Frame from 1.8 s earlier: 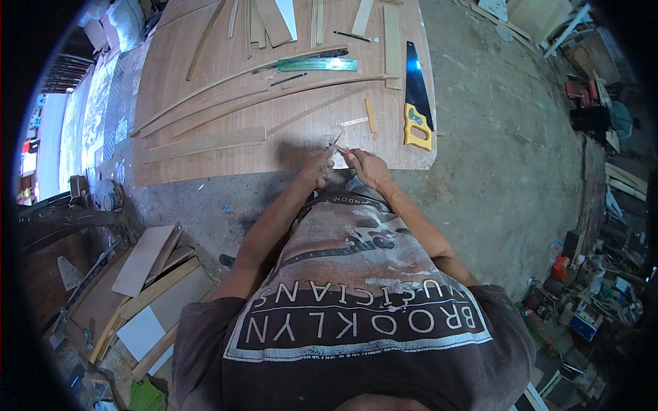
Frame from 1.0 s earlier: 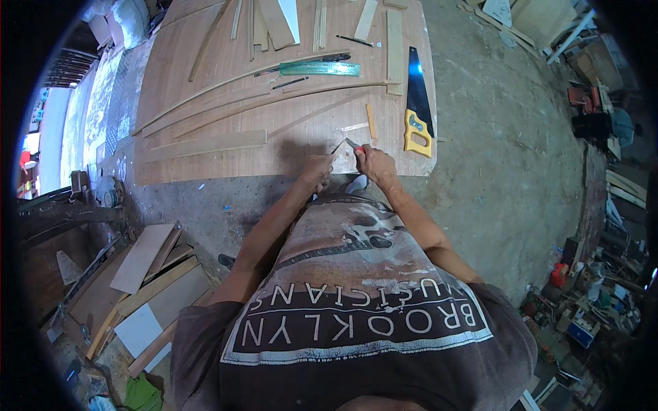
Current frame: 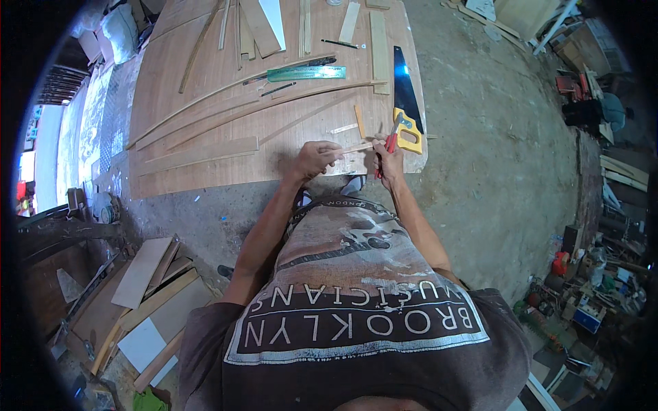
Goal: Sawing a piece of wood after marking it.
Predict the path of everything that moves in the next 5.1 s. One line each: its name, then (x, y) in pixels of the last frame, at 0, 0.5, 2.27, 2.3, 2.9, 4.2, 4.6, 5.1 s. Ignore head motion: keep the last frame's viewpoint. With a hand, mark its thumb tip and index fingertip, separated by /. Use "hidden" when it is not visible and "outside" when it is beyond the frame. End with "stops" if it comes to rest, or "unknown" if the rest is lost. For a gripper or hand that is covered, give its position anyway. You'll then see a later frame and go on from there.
red utility knife: (391, 144) (389, 145) (333, 167) (333, 167) (332, 168) (349, 157) (352, 156) (337, 144)
narrow whittled wooden strip: (355, 148) (361, 149) (313, 163) (313, 163) (313, 163) (325, 153) (325, 155) (329, 157)
left hand: (342, 153)/(339, 157) (341, 152)/(336, 160) (312, 160)/(319, 157) (311, 160)/(319, 157) (313, 158)/(320, 159) (329, 162)/(318, 167) (322, 144)/(318, 141) (324, 134)/(324, 127)
right hand: (372, 142)/(374, 141) (370, 145)/(372, 143) (332, 167)/(338, 169) (332, 167)/(337, 168) (332, 168)/(339, 171) (350, 157)/(348, 168) (352, 157)/(351, 164) (335, 145)/(336, 149)

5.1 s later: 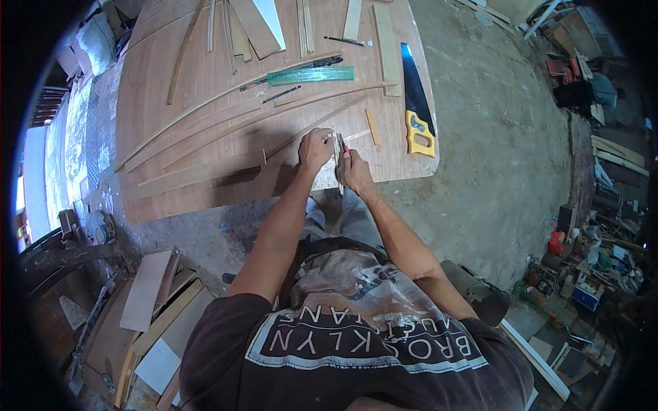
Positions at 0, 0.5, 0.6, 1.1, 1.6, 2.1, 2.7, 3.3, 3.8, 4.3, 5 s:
right hand: (345, 152)/(346, 155) (342, 151)/(342, 153) (342, 152)/(342, 153) (341, 154)/(342, 156) (339, 155)/(343, 157) (331, 161)/(345, 157) (334, 156)/(346, 157) (336, 160)/(347, 161) stops

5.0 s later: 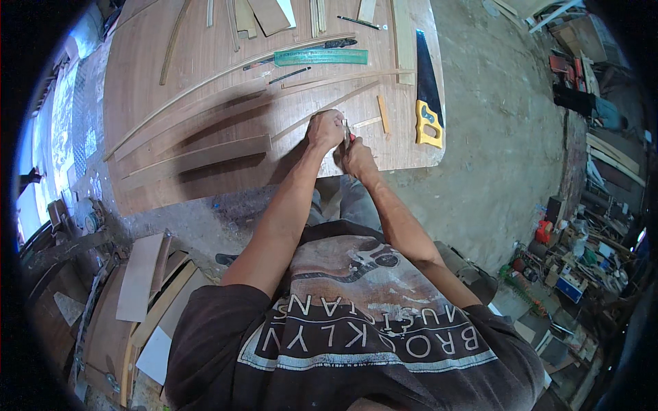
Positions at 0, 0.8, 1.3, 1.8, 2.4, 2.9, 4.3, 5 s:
red utility knife: (352, 137) (349, 138) (352, 142) (350, 142) (347, 142) (340, 141) (345, 146) (361, 159)
right hand: (341, 146)/(354, 146) (344, 147)/(354, 145) (345, 148)/(352, 151) (343, 148)/(349, 151) (338, 152)/(349, 151) (333, 151)/(344, 150) (337, 155)/(346, 150) (354, 164)/(358, 164)

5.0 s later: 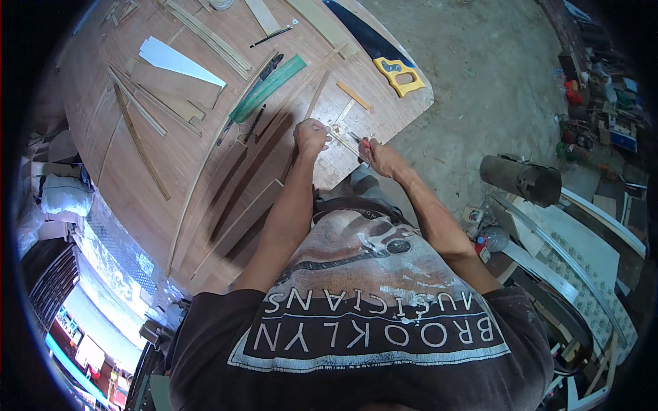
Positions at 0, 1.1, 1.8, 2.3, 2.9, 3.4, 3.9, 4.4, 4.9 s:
red utility knife: (365, 143) (371, 119) (382, 60) (335, 38) (325, 32) (335, 69) (342, 65) (331, 65) (331, 56)
narrow whittled wooden strip: (347, 145) (330, 129) (324, 80) (319, 67) (304, 71) (297, 66) (310, 80) (301, 80) (299, 77)
left hand: (329, 129)/(326, 128) (325, 103)/(337, 101) (324, 70)/(327, 85) (319, 71)/(324, 77) (309, 84)/(316, 85) (301, 78)/(312, 78) (313, 78)/(319, 74) (304, 72)/(309, 77) (302, 67)/(300, 77)
right hand: (362, 152)/(367, 148) (364, 122)/(373, 125) (367, 67)/(374, 62) (318, 54)/(322, 52) (317, 38)/(322, 47) (331, 77)/(342, 68) (337, 72)/(348, 61) (330, 73)/(340, 60) (329, 65)/(340, 52)

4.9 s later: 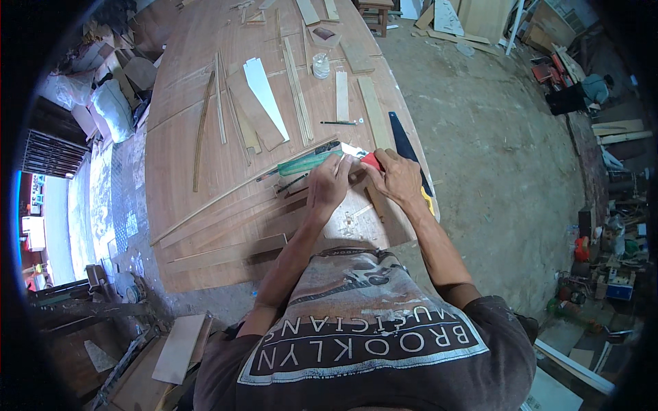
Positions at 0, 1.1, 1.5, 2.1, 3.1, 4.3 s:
red utility knife: (370, 160) (371, 166) (357, 162) (353, 169) (352, 169) (382, 139)
narrow whittled wooden strip: (341, 164) (328, 175) (329, 165) (329, 162) (324, 171) (337, 165)
left hand: (347, 159)/(342, 165) (326, 159)/(330, 182) (328, 162)/(338, 168) (333, 168)/(338, 174) (327, 170)/(328, 175) (328, 179)/(328, 171)
right hand: (366, 166)/(378, 160) (357, 168)/(359, 169) (351, 165)/(352, 170) (345, 174)/(363, 169) (342, 174)/(361, 171) (359, 137)/(362, 144)

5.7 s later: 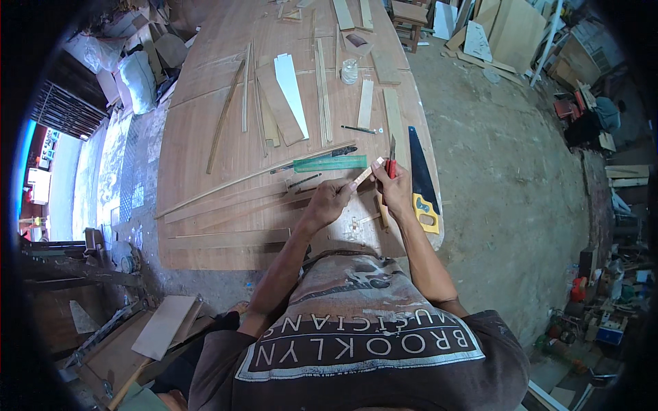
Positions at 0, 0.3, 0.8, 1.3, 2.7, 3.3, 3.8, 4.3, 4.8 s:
red utility knife: (392, 166) (406, 188) (399, 252) (393, 197) stops
narrow whittled wooden strip: (365, 175) (330, 190) (333, 218) (339, 216) (379, 216) (410, 224) (386, 226) (375, 218) (394, 223)
short orange-brown wooden strip: (382, 212) (382, 212) (382, 212) (382, 212) (382, 212) (382, 212) (382, 212) (382, 212) (349, 225)
short pale wooden strip: (368, 219) (368, 219) (368, 219) (368, 219) (353, 226) (360, 224) (347, 228) (334, 231) (337, 210)
left hand: (354, 186)/(349, 197) (332, 205)/(332, 205) (325, 237)/(322, 230) (340, 236)/(334, 233) (337, 237)/(336, 227) (350, 231)/(351, 220) (329, 240)/(327, 234) (330, 236)/(324, 228) (346, 220)/(343, 212)
right hand: (373, 164)/(375, 175) (397, 191)/(397, 193) (391, 257)/(399, 253) (396, 212)/(399, 199) (387, 226)/(390, 222) (412, 237)/(415, 233) (396, 243)/(393, 235) (383, 231)/(383, 222) (400, 240)/(403, 232)

